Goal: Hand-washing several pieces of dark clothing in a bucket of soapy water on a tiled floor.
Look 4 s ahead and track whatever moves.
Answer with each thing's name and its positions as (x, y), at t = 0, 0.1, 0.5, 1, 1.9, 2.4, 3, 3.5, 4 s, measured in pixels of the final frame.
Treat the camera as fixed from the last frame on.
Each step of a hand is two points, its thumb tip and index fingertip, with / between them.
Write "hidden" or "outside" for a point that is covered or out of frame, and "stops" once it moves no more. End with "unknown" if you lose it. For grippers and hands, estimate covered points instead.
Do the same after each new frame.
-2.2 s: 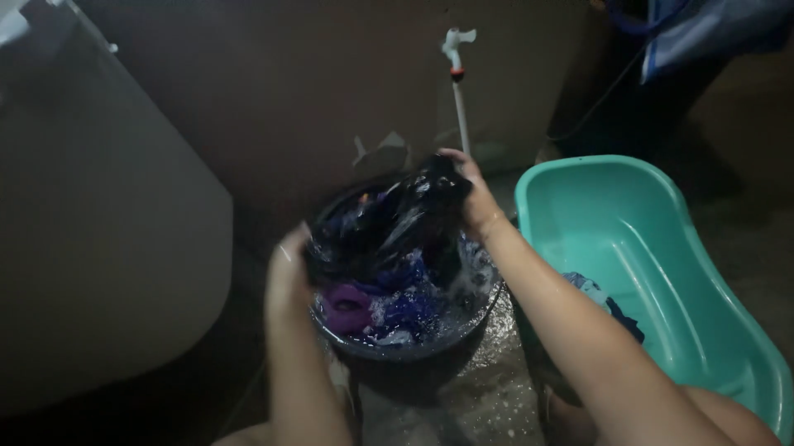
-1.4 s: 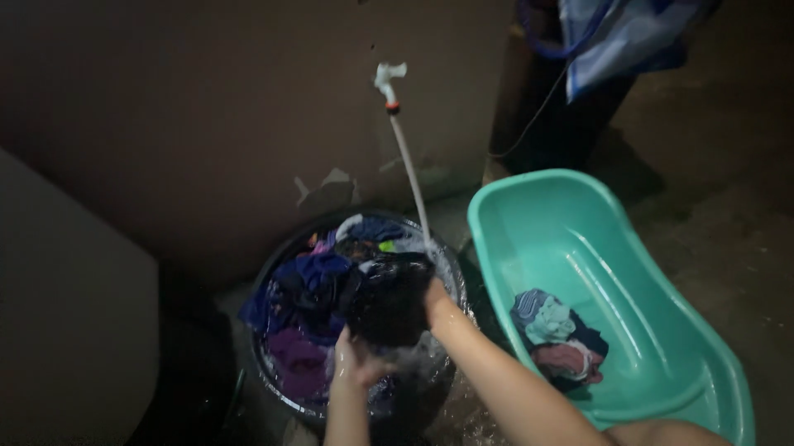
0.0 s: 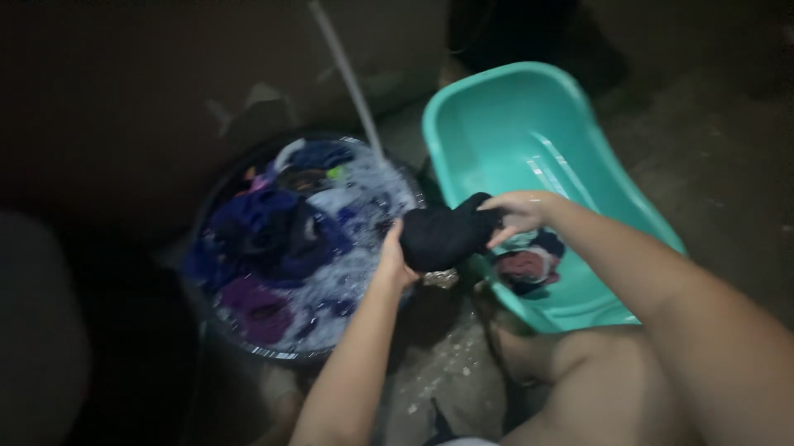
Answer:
larger black garment: (447, 235) (486, 235) (517, 242) (498, 255) stops
small black garment: hidden hidden hidden (386, 276) (336, 271) (351, 268) (343, 245) (324, 229) (351, 254)
left hand: (418, 232)/(432, 233) (432, 216)/(455, 220) (467, 241)/(448, 225) (385, 288)/(378, 277) (354, 273)/(377, 271) (347, 286)/(338, 273) (331, 233)/(335, 220) (310, 224)/(333, 211) (376, 263)/(376, 260)
right hand: (476, 211)/(468, 221) (511, 214)/(500, 217) (519, 251)/(519, 246) (403, 270)/(394, 261) (333, 257)/(339, 247) (368, 259)/(375, 243) (363, 252)/(359, 227) (353, 212)/(337, 185) (314, 242)/(320, 252)

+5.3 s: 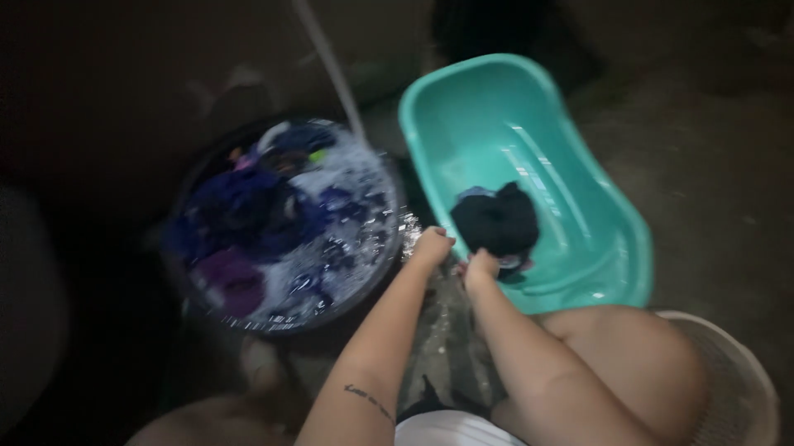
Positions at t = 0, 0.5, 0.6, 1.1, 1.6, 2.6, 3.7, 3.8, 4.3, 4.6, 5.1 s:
blue and gray garment: hidden (353, 280) (353, 302) (334, 260) (290, 240) (331, 237) (319, 261) (320, 258) (323, 258) (319, 259) (334, 263)
left hand: (454, 240)/(442, 231) (347, 301)/(334, 287) (351, 317)/(333, 293) (327, 241)/(311, 239) (228, 200)/(195, 200) (336, 264)/(298, 235) (365, 319)/(342, 307) (368, 316)/(339, 299) (291, 263)/(288, 264) (336, 295)/(319, 286) (309, 300)/(307, 304)
right hand: (481, 247)/(472, 252) (370, 281)/(363, 262) (368, 304)/(357, 283) (334, 239)/(335, 227) (347, 268)/(339, 247) (336, 165)/(328, 169) (370, 278)/(371, 278) (367, 247)/(367, 248) (373, 301)/(366, 285) (348, 270)/(346, 266) (391, 221)/(395, 214)

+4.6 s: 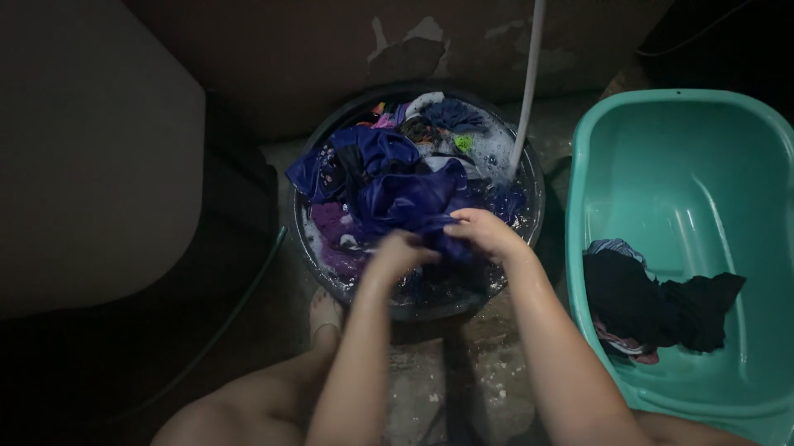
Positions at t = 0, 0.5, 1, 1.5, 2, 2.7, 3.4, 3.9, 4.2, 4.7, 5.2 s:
blue and gray garment: (424, 213) (433, 223) (444, 227) (438, 216) (436, 215) (458, 214) (589, 46) (491, 224) (476, 220) (462, 214) (531, 171)
left hand: (428, 254)/(412, 237) (397, 246)/(391, 249) (410, 253)/(407, 247) (409, 214)/(397, 214) (419, 241)/(423, 219) (385, 232)/(378, 215) outside (445, 200)/(443, 201) (456, 260)/(452, 227) (456, 250)/(446, 244) (611, 7)/outside
right hand: (449, 235)/(445, 231) (507, 207)/(513, 201) (510, 209)/(523, 198) (441, 278)/(457, 259) (460, 257)/(467, 245) (549, 213)/(545, 213) outside (539, 190)/(554, 165) (480, 243)/(475, 224) (465, 253)/(470, 242) outside

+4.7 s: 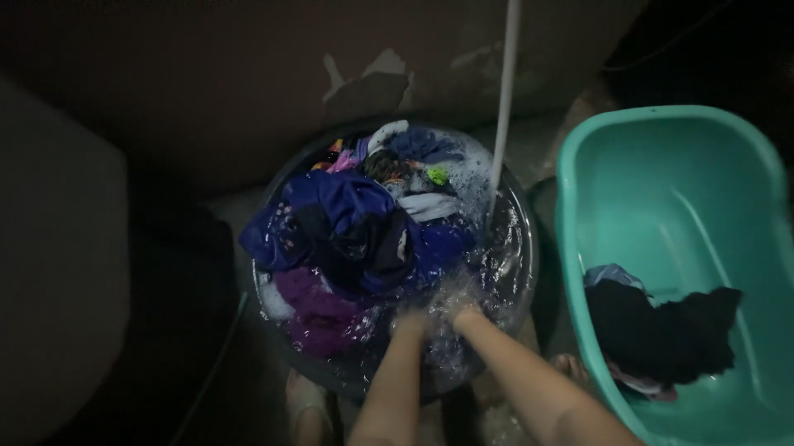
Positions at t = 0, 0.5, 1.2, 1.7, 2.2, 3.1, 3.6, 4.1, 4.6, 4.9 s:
blue and gray garment: (437, 266) (551, 354) (443, 282) (450, 289) (425, 289) (451, 278) (446, 280) (464, 297) (441, 314) (482, 290)
left hand: (435, 311)/(424, 303) (597, 92)/outside (443, 301)/(428, 290) (451, 267)/(438, 273) (292, 286)/(304, 284) (395, 285)/(427, 281) (376, 247)/(414, 233) (466, 296)/(460, 289) (495, 352)/(489, 342) (490, 321)/(484, 318)
right hand: (445, 309)/(449, 294) (559, 56)/(553, 43) (456, 325)/(458, 296) (438, 335)/(461, 286) (502, 208)/(497, 183) (476, 240)/(450, 236) (453, 236)/(447, 207) (429, 265)/(416, 256) (414, 273)/(405, 280) (449, 268)/(438, 267)

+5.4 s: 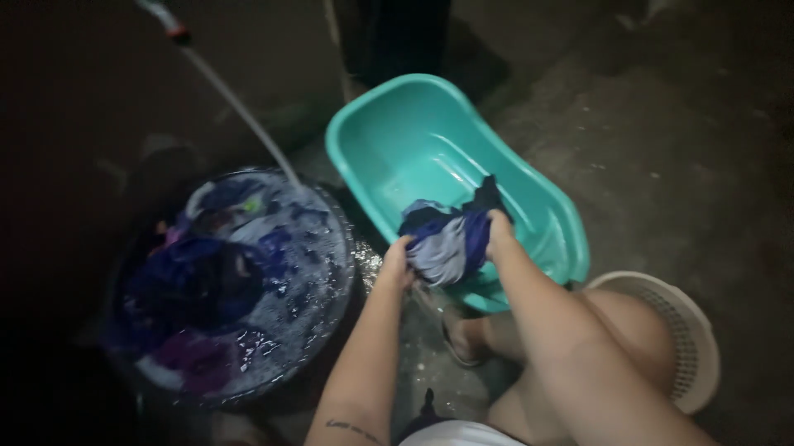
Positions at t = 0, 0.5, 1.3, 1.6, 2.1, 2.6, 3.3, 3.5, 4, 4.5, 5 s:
blue and gray garment: (447, 244) (514, 249) stops
royal blue garment: hidden hidden (297, 270) (313, 283) (299, 284) (304, 299) (293, 277) (281, 266) (267, 277) (284, 287) (287, 267)
left hand: (414, 236)/(426, 241) (436, 257)/(436, 251) (289, 317)/(266, 294) (272, 318)/(268, 307) (293, 293)/(275, 269) (292, 279)/(287, 281) (307, 287)/(282, 286) (315, 263)/(292, 259) (155, 290)/(152, 274) (259, 289)/(258, 289) (264, 297)/(247, 305)
right hand: (488, 214)/(477, 220) (444, 227)/(444, 233) (306, 281)/(299, 265) (312, 321)/(321, 302) (235, 198)/(245, 196) (320, 281)/(307, 268) (277, 219)/(278, 224) (273, 215)/(269, 214) (341, 188)/(337, 189) (288, 216)/(284, 211) (303, 205)/(301, 199)

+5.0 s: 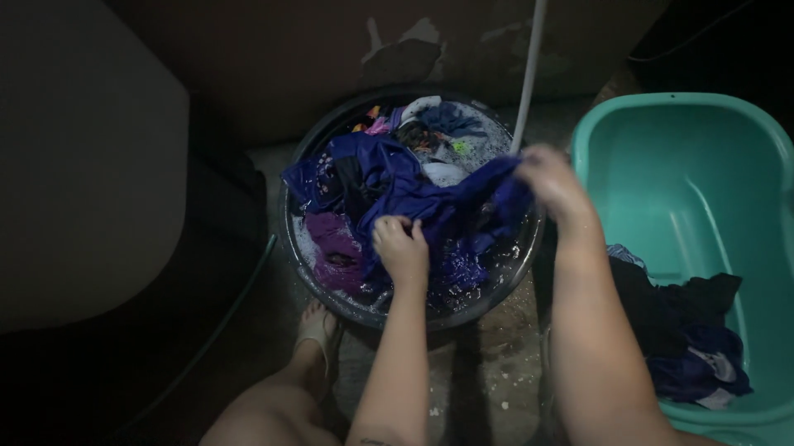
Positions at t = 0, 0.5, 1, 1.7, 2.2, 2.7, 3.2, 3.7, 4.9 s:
royal blue garment: (457, 213) (450, 231) (463, 235) (452, 214) (458, 223) (431, 189) (498, 202) (454, 239) (397, 237)
left hand: (418, 223)/(400, 219) (453, 256)/(442, 246) (431, 195)/(428, 199) (454, 227)/(450, 220) (421, 198)/(410, 184) (367, 130)/(374, 110) (430, 235)/(416, 198) (439, 199)/(444, 199) (334, 149)/(333, 149)
right hand: (517, 170)/(516, 162) (456, 228)/(455, 212) (498, 205)/(506, 187) (465, 213)/(461, 196) (501, 177)/(498, 173) (487, 191)/(485, 162) (544, 158)/(525, 167) (473, 182)/(473, 189) (427, 250)/(415, 224)

